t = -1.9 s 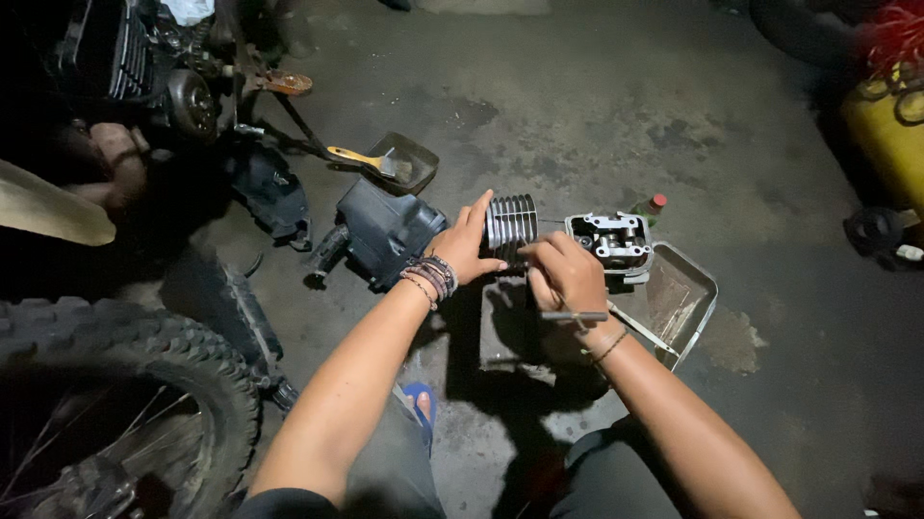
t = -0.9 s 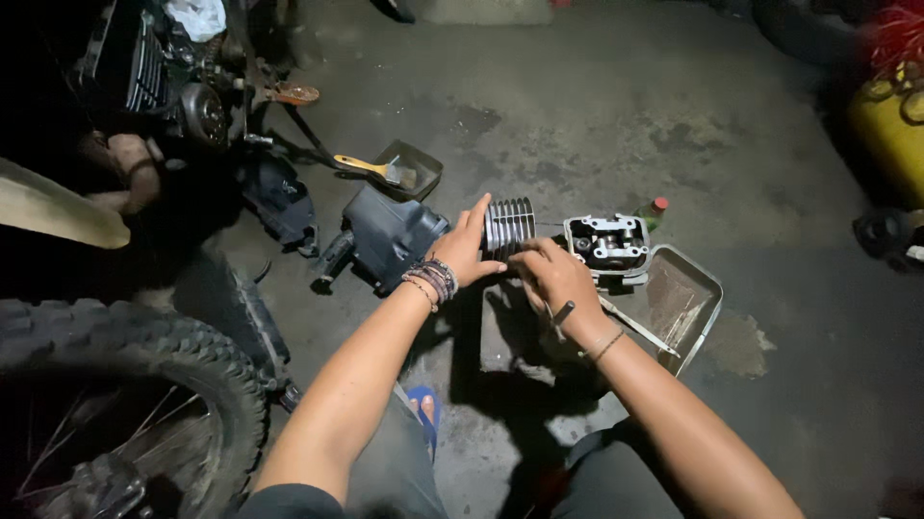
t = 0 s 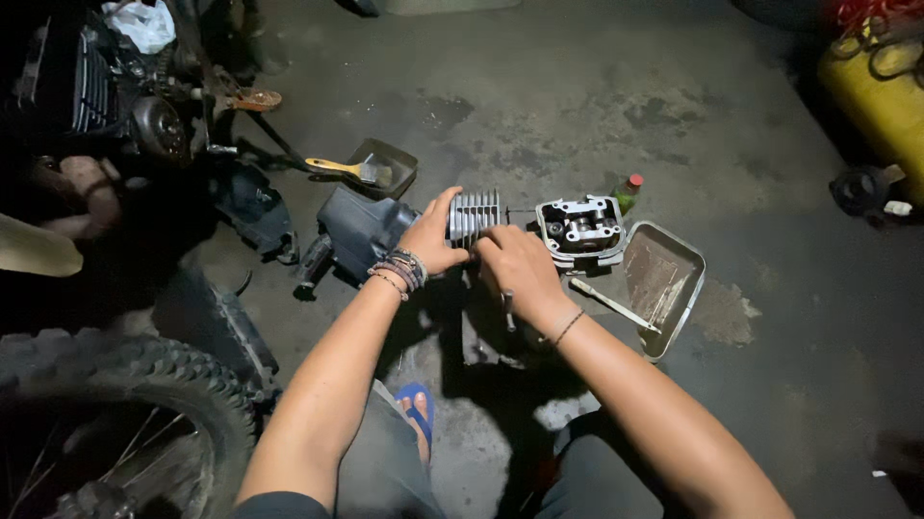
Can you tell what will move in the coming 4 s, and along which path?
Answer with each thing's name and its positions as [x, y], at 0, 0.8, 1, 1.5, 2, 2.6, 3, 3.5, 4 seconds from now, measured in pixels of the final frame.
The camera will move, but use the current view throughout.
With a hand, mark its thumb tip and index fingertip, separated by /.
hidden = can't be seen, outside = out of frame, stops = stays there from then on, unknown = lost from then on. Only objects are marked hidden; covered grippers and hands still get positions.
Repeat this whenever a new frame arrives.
T-handle wrench: [505, 298] [511, 306] [523, 301] [530, 313] [511, 309] [527, 295] [527, 299] [540, 296] [523, 304]
right hand: [482, 262]/[488, 257] [491, 260]/[494, 256] [497, 252]/[501, 247] [494, 269]/[490, 262] [488, 263]/[490, 259] [502, 260]/[496, 249] [505, 249]/[499, 247] [499, 259]/[492, 250] [495, 267]/[499, 261]

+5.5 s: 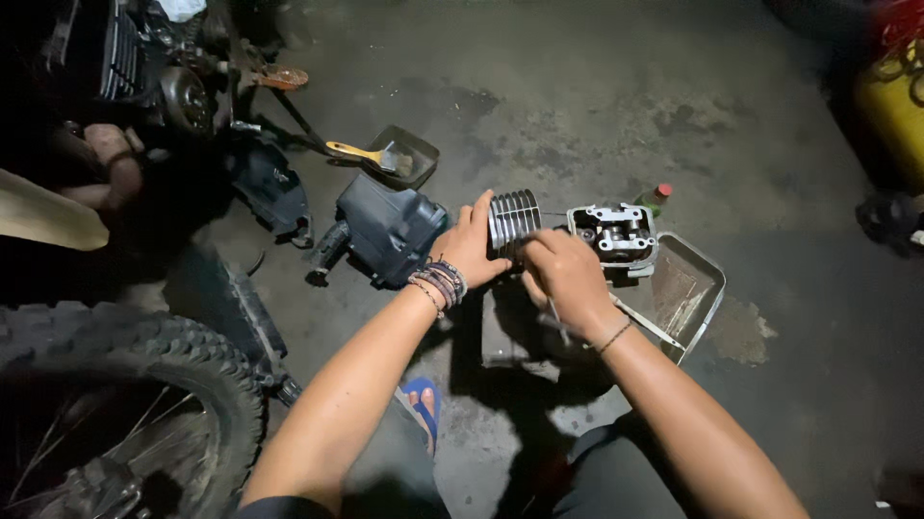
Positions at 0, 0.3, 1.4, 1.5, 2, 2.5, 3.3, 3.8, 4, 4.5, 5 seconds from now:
T-handle wrench: [554, 311] [577, 312] [577, 308] [586, 301] [578, 307] [579, 302] [585, 300] [576, 304] stops
right hand: [528, 267]/[530, 259] [537, 267]/[539, 270] [539, 264]/[535, 255] [545, 260]/[541, 258] [539, 265]/[535, 255] [538, 258]/[532, 249] [558, 253]/[548, 247] [542, 259]/[538, 248] stops

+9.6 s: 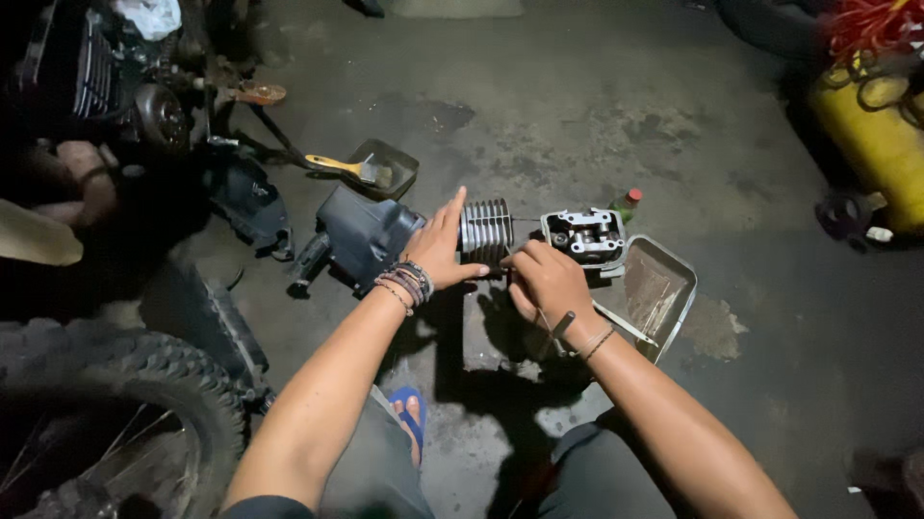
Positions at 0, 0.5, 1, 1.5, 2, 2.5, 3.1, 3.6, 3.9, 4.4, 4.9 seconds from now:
T-handle wrench: [544, 319] [531, 328] [537, 332] [529, 335] [541, 335] [518, 343] [535, 336] [535, 340] [533, 336] [532, 331] [537, 329]
left hand: [487, 269]/[463, 187] [485, 267]/[471, 192] [483, 269]/[469, 194] [485, 269]/[471, 193] [488, 271]/[472, 193] [488, 273]/[473, 192] [487, 269]/[472, 193] [488, 270]/[473, 193] [485, 269]/[469, 193] [493, 258]/[471, 171] [493, 266]/[484, 185]
right hand: [517, 277]/[511, 272] [511, 284]/[515, 281] [504, 285]/[510, 282] [510, 284]/[514, 282] [509, 291]/[514, 285] [503, 309]/[508, 302] [510, 293]/[518, 293] [507, 284]/[517, 288] [507, 285]/[515, 285] [504, 274]/[512, 272] [507, 268]/[514, 269]

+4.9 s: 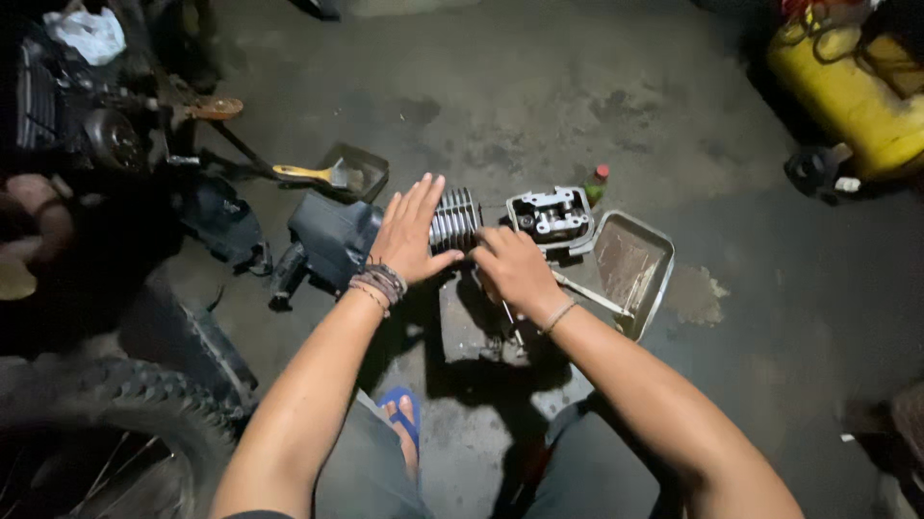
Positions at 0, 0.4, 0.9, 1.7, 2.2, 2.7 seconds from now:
finned metal engine cylinder: [453, 221] [454, 227] [454, 228] [453, 233] [455, 230] [369, 259]
T-handle wrench: [510, 316] [507, 313] [525, 315] [599, 291] [550, 303] [544, 312]
gray cloth rag: [511, 342] [511, 342] [511, 342] [537, 332] [517, 339] [514, 345]
left hand: [462, 259]/[442, 179] [460, 262]/[447, 193] [456, 272]/[446, 191] [502, 344]/[501, 318] [467, 264]/[452, 193] [378, 243]/[359, 244]
right hand: [473, 258]/[482, 259] [471, 263]/[482, 262] [481, 266]/[485, 263] [599, 281]/[597, 273] [539, 307]/[542, 303] [529, 300]/[529, 293]

